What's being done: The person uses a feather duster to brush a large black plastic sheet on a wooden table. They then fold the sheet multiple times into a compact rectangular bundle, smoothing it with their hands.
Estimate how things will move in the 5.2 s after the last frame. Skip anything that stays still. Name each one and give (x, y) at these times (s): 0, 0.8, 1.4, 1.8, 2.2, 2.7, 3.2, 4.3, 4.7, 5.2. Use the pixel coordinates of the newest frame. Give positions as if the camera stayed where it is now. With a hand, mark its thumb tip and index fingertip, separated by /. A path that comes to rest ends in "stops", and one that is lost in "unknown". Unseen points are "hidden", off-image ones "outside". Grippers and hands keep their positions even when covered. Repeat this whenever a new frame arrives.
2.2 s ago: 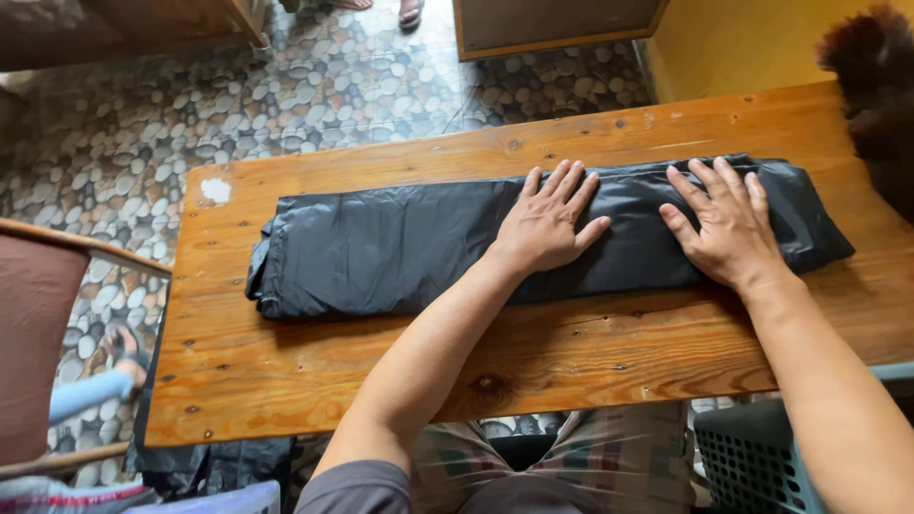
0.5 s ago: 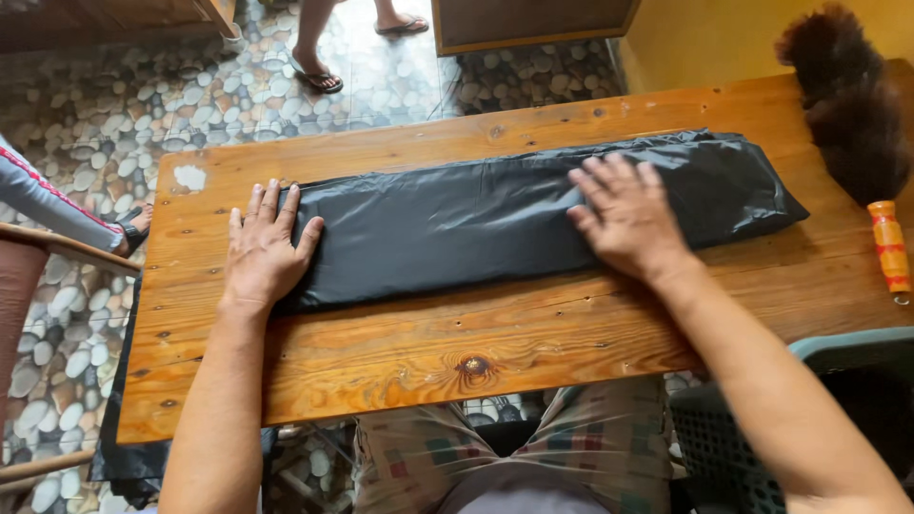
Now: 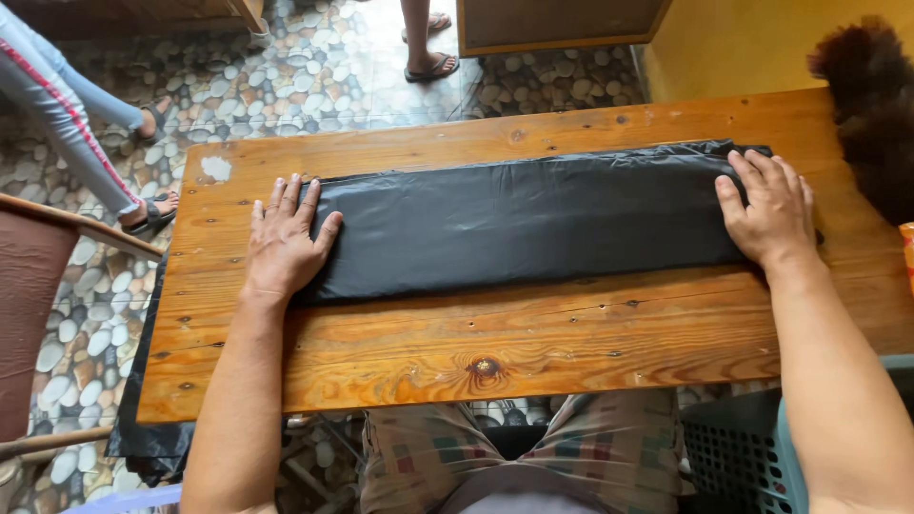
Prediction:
black plastic sheet: (543, 223) (543, 223) (543, 223) (543, 223) (543, 223) (514, 229) (517, 226) (560, 220) (561, 218) (572, 220)
left hand: (338, 218)/(317, 184) (323, 219)/(308, 190) (318, 223)/(304, 195) (318, 221)/(303, 194) (286, 218)/(250, 190) (281, 284)/(257, 297) (300, 269)/(275, 275) (347, 300)/(351, 246) (368, 309)/(356, 246) (408, 212)/(397, 186)
right hand: (722, 183)/(732, 157) (693, 174)/(698, 155) (532, 194)/(540, 157) (334, 249)/(335, 213) (333, 254)/(332, 219) (335, 252)/(340, 213) (341, 254)/(344, 214) (391, 195)/(385, 168) (387, 261)/(377, 235) (412, 245)/(402, 223)

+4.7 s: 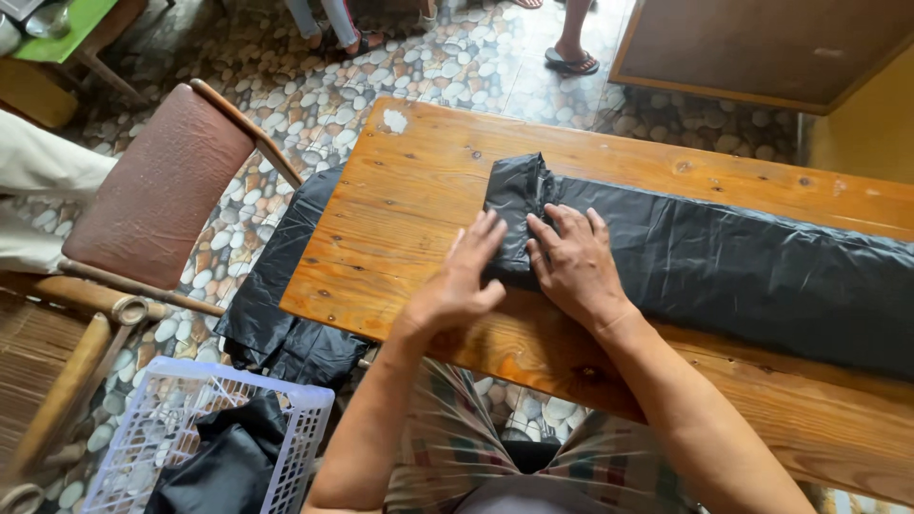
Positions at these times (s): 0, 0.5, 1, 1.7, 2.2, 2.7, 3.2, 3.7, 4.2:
black plastic sheet: (683, 263) (693, 268) (694, 275) (704, 261) (704, 268) (713, 270) (732, 270) (746, 271) (757, 274)
left hand: (499, 280)/(508, 221) (562, 206)/(553, 180) (569, 206)/(551, 167) (509, 228)/(474, 230) (525, 240)/(493, 220) (525, 242)/(494, 209) (561, 266)/(524, 213) (561, 274)/(557, 210) (572, 290)/(557, 222)
right hand: (529, 243)/(528, 218) (557, 236)/(554, 214) (541, 243)/(548, 231) (543, 246)/(543, 222) (547, 245)/(549, 222) (565, 235)/(566, 211) (569, 250)/(576, 214) (598, 194)/(613, 198) (601, 219)/(602, 207)

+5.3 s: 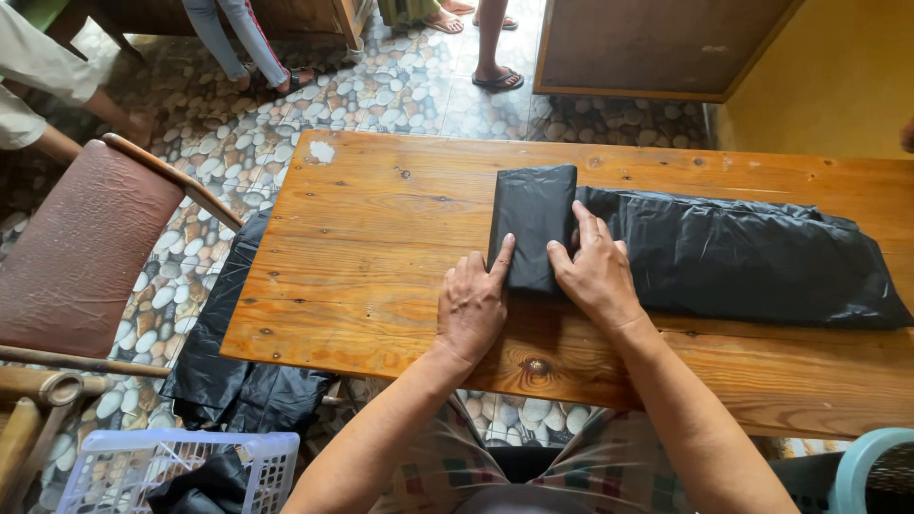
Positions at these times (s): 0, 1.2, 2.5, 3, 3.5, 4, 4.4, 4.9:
left hand: (498, 282)/(513, 236) (555, 236)/(548, 202) (516, 204)/(506, 206) (513, 201)/(490, 181) (552, 228)/(535, 197) (547, 225)/(536, 190) (547, 223)/(536, 197) (535, 208)/(512, 182)
right hand: (551, 246)/(574, 201) (554, 250)/(559, 223) (559, 228)/(565, 200) (529, 243)/(540, 209) (535, 247)/(539, 214) (539, 240)/(539, 215) (585, 236)/(580, 209) (552, 258)/(564, 226)

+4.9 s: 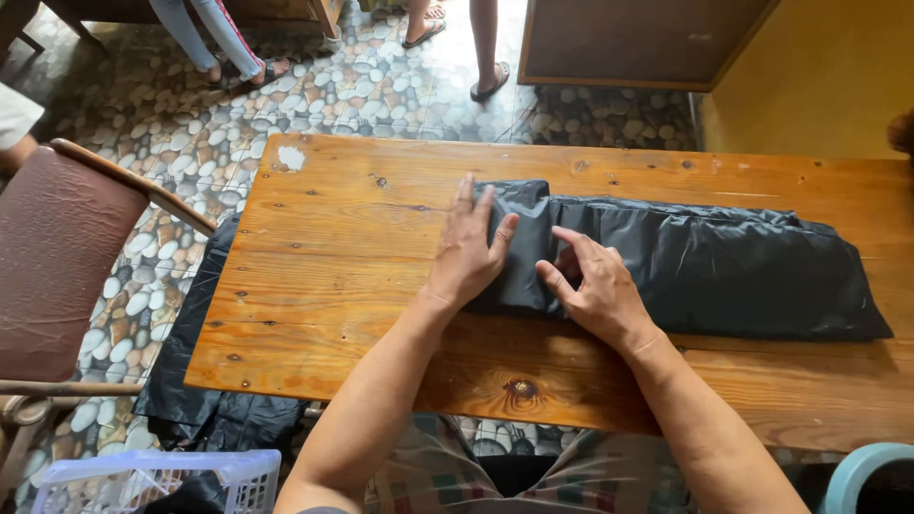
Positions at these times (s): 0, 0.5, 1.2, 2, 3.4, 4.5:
left hand: (517, 220)/(493, 190) (487, 217)/(470, 217) (491, 219)/(473, 204) (490, 218)/(471, 205) (551, 260)/(538, 212) (556, 281)/(538, 234)
right hand: (536, 273)/(548, 237) (537, 270)/(546, 251) (537, 270)/(554, 253) (540, 264)/(556, 216) (537, 265)/(539, 222) (719, 213)/(739, 194)

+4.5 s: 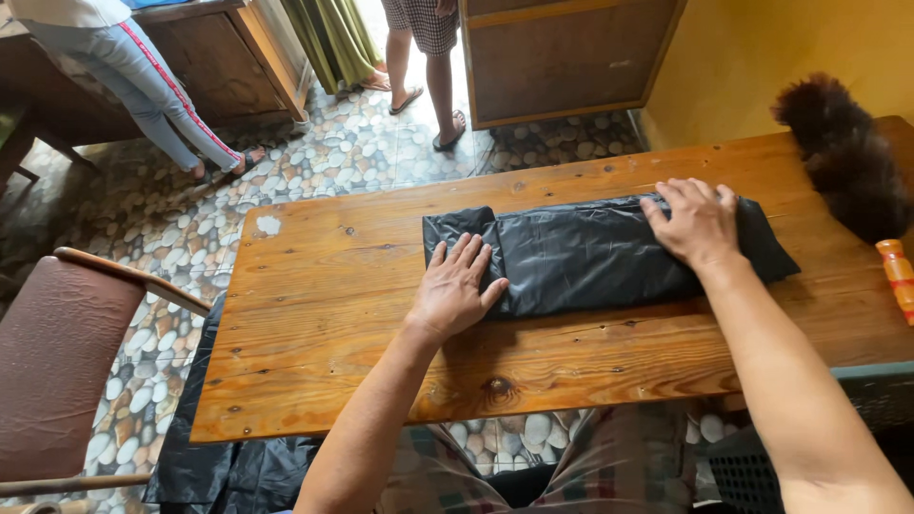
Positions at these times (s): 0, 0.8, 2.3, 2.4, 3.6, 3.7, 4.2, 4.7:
black plastic sheet: (600, 257) (600, 268) (600, 268) (599, 267) (603, 267) (603, 265) (608, 261) (525, 262)
left hand: (508, 284)/(488, 249) (488, 283)/(483, 250) (503, 298)/(517, 260) (505, 296)/(517, 258) (504, 294)/(516, 258) stops
right hand: (640, 204)/(655, 185) (497, 314)/(500, 286) (716, 316)/(733, 305) (724, 317)/(728, 308) (702, 299)/(728, 309) (691, 295)/(722, 303) (641, 289)/(677, 293) (603, 322)/(589, 264)

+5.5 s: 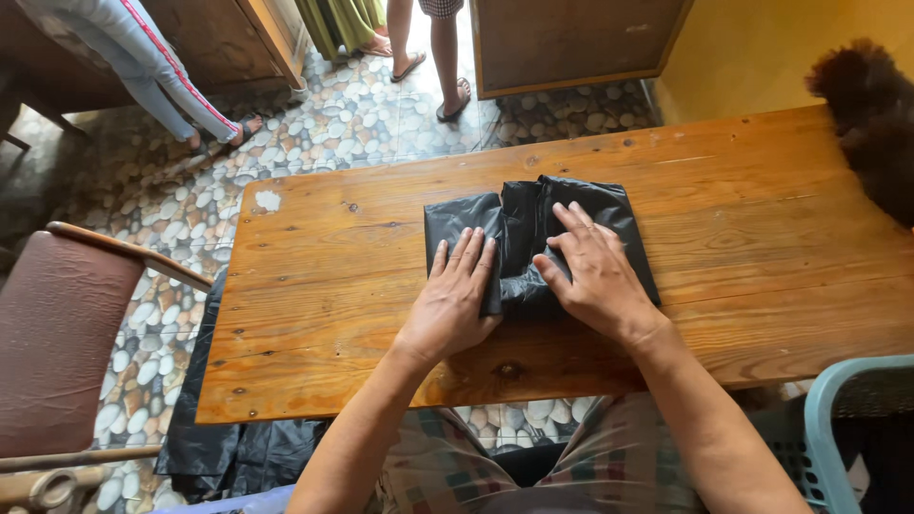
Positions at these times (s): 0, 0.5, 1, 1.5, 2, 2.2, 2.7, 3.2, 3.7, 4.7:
black plastic sheet: (538, 248) (538, 250) (537, 248) (535, 252) (527, 250) (525, 252) (523, 255) (529, 255) (530, 253) (520, 255)
left hand: (499, 322)/(491, 241) (498, 295)/(489, 232) (519, 295)/(502, 237) (519, 299)/(502, 246) (512, 297)/(497, 244) (511, 295)/(495, 243) (517, 303)/(504, 253) (515, 302)/(504, 252) (519, 303)/(504, 253) (521, 309)/(500, 251)
right hand: (533, 261)/(547, 243) (523, 280)/(507, 241) (519, 290)/(501, 246) (595, 321)/(644, 239) (619, 296)/(606, 250) (618, 296)/(595, 257) (601, 299)/(586, 245) (512, 251)/(520, 216) (512, 254)/(520, 222) (569, 231)/(573, 194)

